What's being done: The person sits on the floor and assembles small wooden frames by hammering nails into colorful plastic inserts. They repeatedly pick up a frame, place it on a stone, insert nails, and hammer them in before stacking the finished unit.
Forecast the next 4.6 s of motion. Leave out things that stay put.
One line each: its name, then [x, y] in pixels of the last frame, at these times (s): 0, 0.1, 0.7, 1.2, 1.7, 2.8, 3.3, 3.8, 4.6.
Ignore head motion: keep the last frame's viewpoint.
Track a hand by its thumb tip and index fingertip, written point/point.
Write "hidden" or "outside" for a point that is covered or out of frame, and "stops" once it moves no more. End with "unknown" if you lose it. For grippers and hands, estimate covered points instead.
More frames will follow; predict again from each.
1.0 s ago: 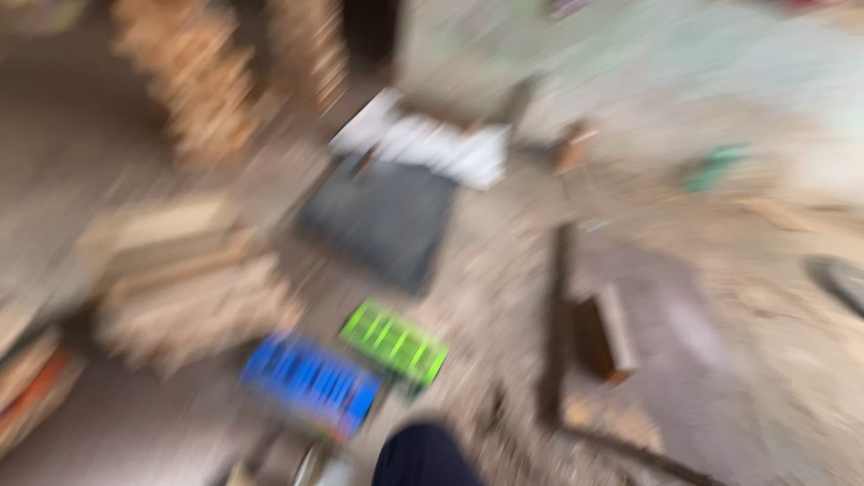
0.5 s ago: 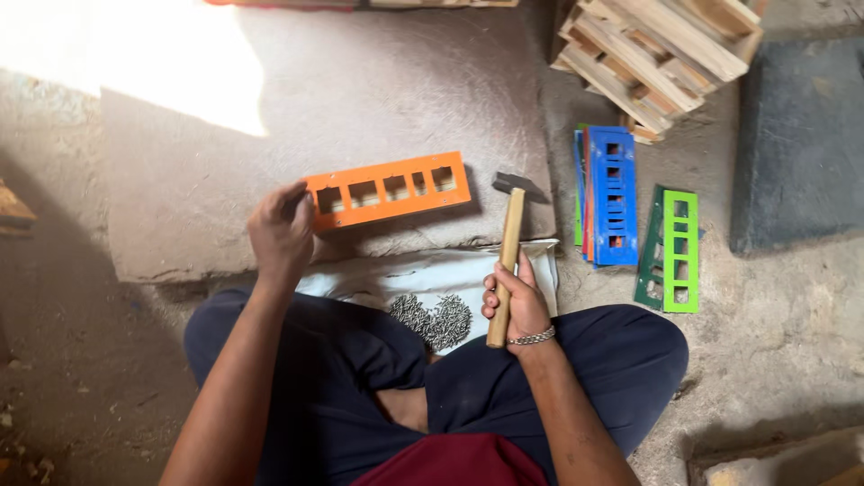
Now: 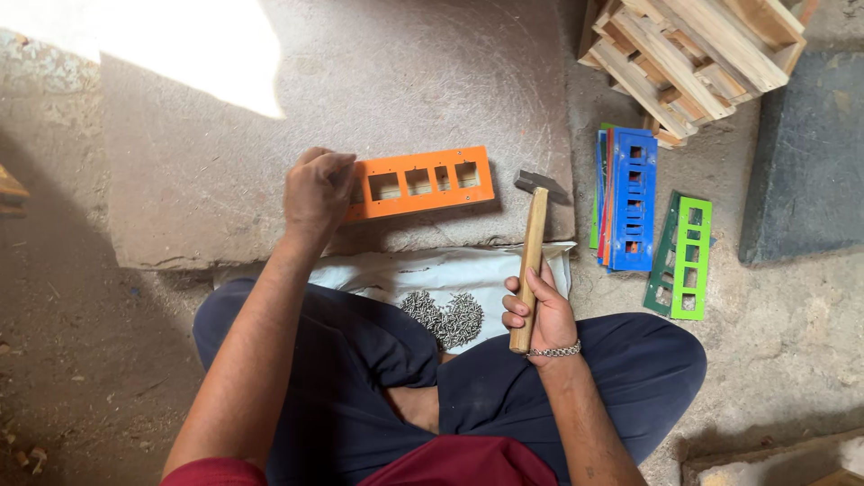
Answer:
wooden-handled hammer: [533, 252] [532, 254] [424, 232] [407, 214] [404, 200] [408, 195] [382, 206] [405, 199] [538, 219]
wooden frame with orange plastic plate: [412, 184] [412, 185] [407, 183] [404, 181] [403, 180] [400, 179] [399, 181] [401, 181] [403, 147]
left hand: [354, 162]/[352, 161] [355, 164]/[352, 162] [354, 166]/[352, 163] [348, 163]/[334, 134] [345, 164]/[308, 120] [330, 165]/[292, 117] [321, 168]/[294, 121] [322, 172]/[298, 126] [420, 203]/[387, 164]
right hand: [530, 271]/[526, 245] [524, 275]/[527, 246] [431, 299]/[450, 244] [415, 276]/[430, 223] [412, 264]/[425, 211] [418, 257]/[433, 200] [400, 260]/[407, 212] [418, 265]/[429, 213] [526, 238]/[538, 209]

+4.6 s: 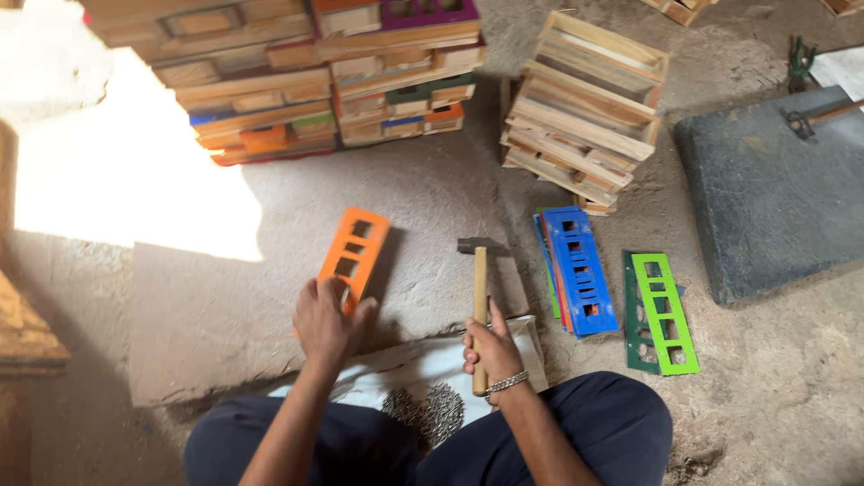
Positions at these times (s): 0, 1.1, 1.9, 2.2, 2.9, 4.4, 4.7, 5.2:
wooden-handled hammer: [481, 304] [475, 304] [462, 304] [464, 302] [468, 306] [470, 234] [434, 264] [466, 348]
wooden frame with orange plastic plate: [347, 267] [475, 24] outside stops
plain wooden frame: [586, 116] [586, 116] [586, 116] [584, 119] [347, 269] [343, 286] stops
left hand: [373, 310]/[340, 283] [468, 109]/[456, 35] [500, 74]/[507, 64] [545, 140]/[560, 119] [351, 259]/[353, 260] [342, 274]/[341, 270] [342, 273]/[341, 269] [335, 278]/[320, 252]
right hand: [469, 322]/[482, 295] [465, 314]/[475, 296] [451, 315]/[466, 299] [453, 315]/[467, 299] [458, 315]/[467, 297] [463, 316]/[487, 271] [442, 321]/[448, 275] [457, 355]/[457, 335]

